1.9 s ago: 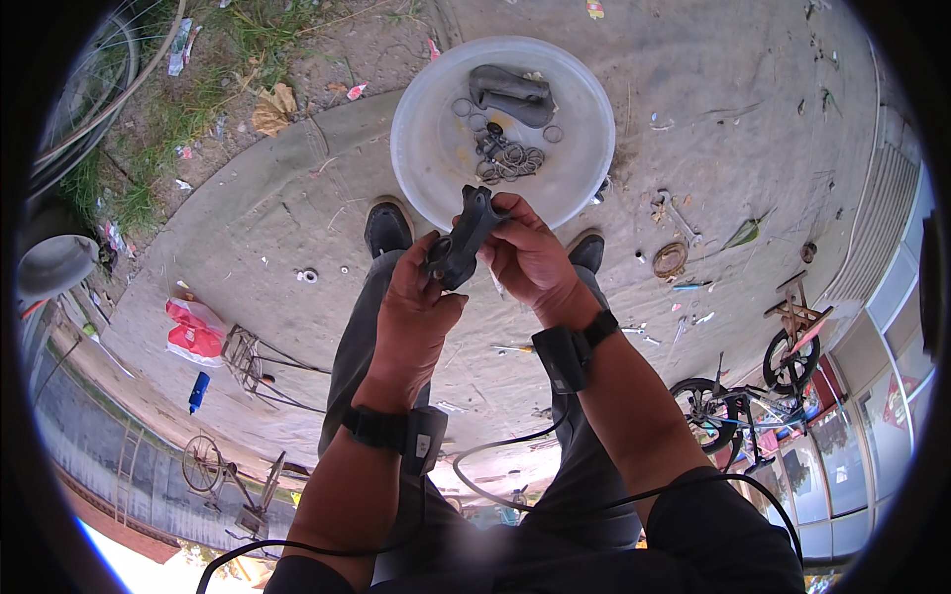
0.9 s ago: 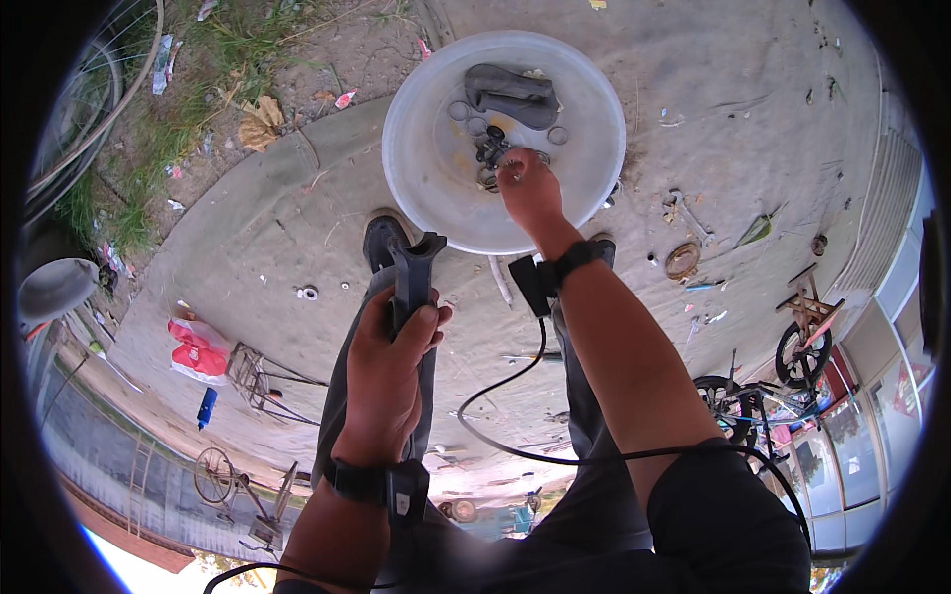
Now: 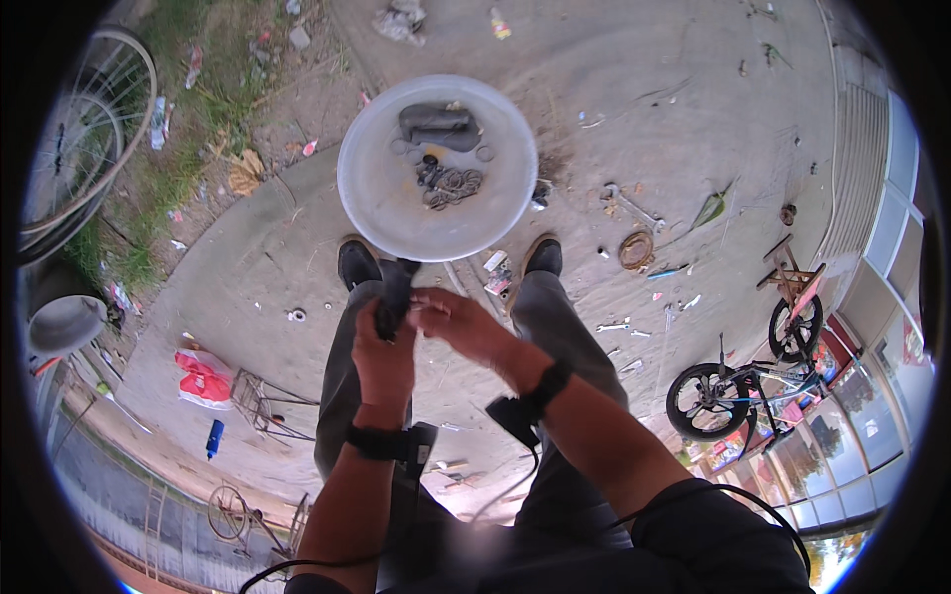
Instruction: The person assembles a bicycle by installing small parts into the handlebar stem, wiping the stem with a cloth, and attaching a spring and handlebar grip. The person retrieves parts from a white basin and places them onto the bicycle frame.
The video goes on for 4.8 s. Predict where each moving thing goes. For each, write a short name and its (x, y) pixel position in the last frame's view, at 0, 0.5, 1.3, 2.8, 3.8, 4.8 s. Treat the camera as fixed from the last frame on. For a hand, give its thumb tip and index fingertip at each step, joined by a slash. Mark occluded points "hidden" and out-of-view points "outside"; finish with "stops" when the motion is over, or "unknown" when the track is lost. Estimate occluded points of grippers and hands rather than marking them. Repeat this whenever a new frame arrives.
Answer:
black handlebar stem: (394, 294) (608, 434) outside (799, 446) (840, 393) (821, 387)
left hand: (411, 317)/(387, 295) (599, 482)/(588, 433) outside/(645, 566) (804, 443)/(805, 428) (843, 395)/(845, 388) (824, 388)/(824, 380)
right hand: (414, 310)/(406, 294) (604, 460)/(592, 417) outside/(647, 580) (791, 460)/(792, 452) (809, 416)/(807, 414) (816, 396)/(812, 388)

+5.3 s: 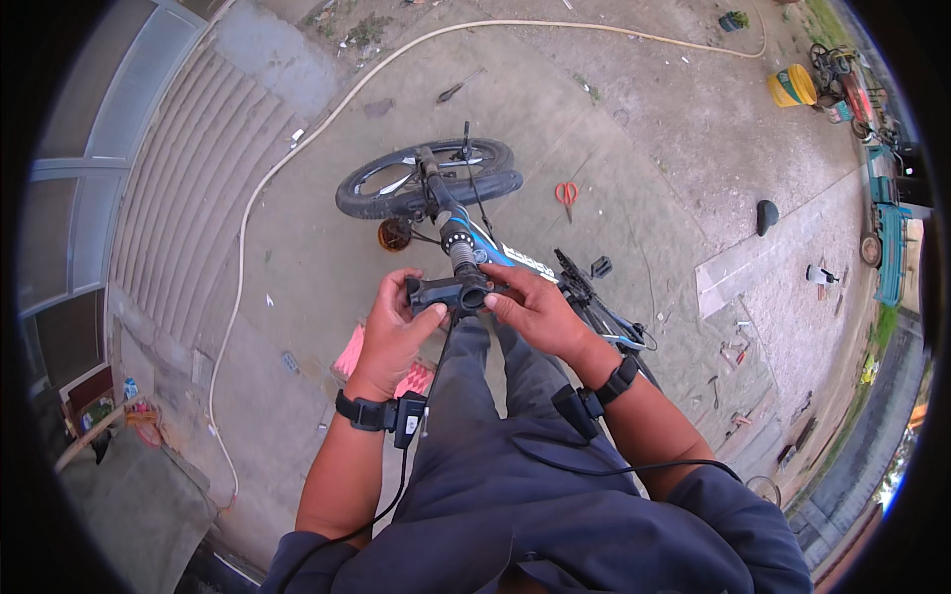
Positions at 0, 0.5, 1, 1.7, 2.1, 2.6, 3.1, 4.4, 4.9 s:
left hand: (438, 307)/(422, 274) (438, 303)/(425, 277) (416, 302)/(411, 281) (419, 427)/(434, 418) (467, 428)/(475, 423) (525, 428)/(521, 423) (526, 429)/(520, 421) (454, 480)/(453, 472) (457, 485)/(456, 477)
right hand: (487, 302)/(481, 269) (487, 298)/(480, 264) (487, 307)/(476, 255) (474, 283)/(454, 257) (465, 272)/(450, 239) (467, 273)/(450, 247) (467, 274)/(448, 240) (608, 389)/(608, 353) (601, 395)/(598, 362)

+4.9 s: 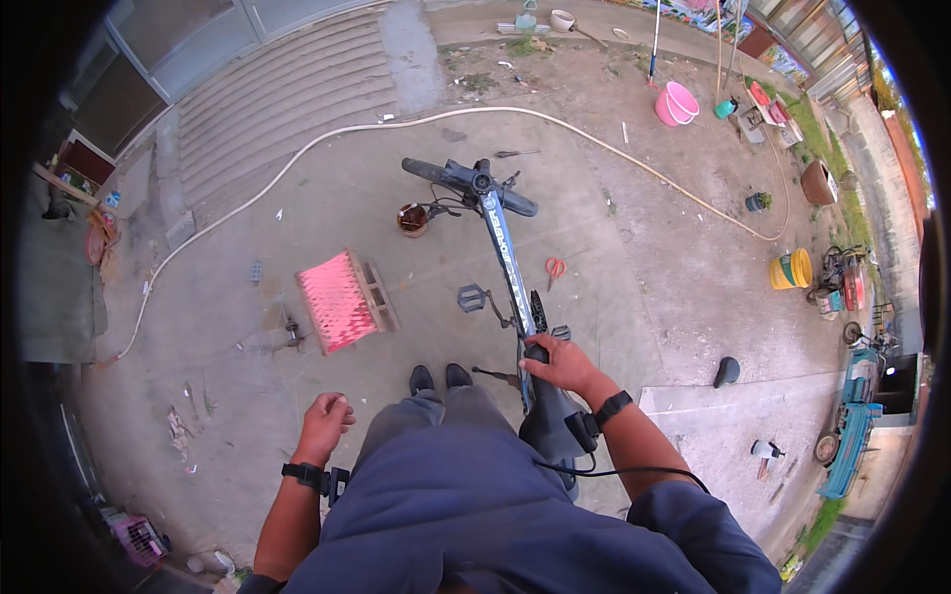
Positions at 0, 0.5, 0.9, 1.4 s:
left hand: (341, 399)/(343, 399) (336, 445)/(339, 446) (318, 479)/(324, 476) (359, 547)/(368, 542)
right hand: (523, 364)/(530, 343) (521, 365)/(528, 339) (508, 333)/(514, 299) (352, 370)/(356, 355)

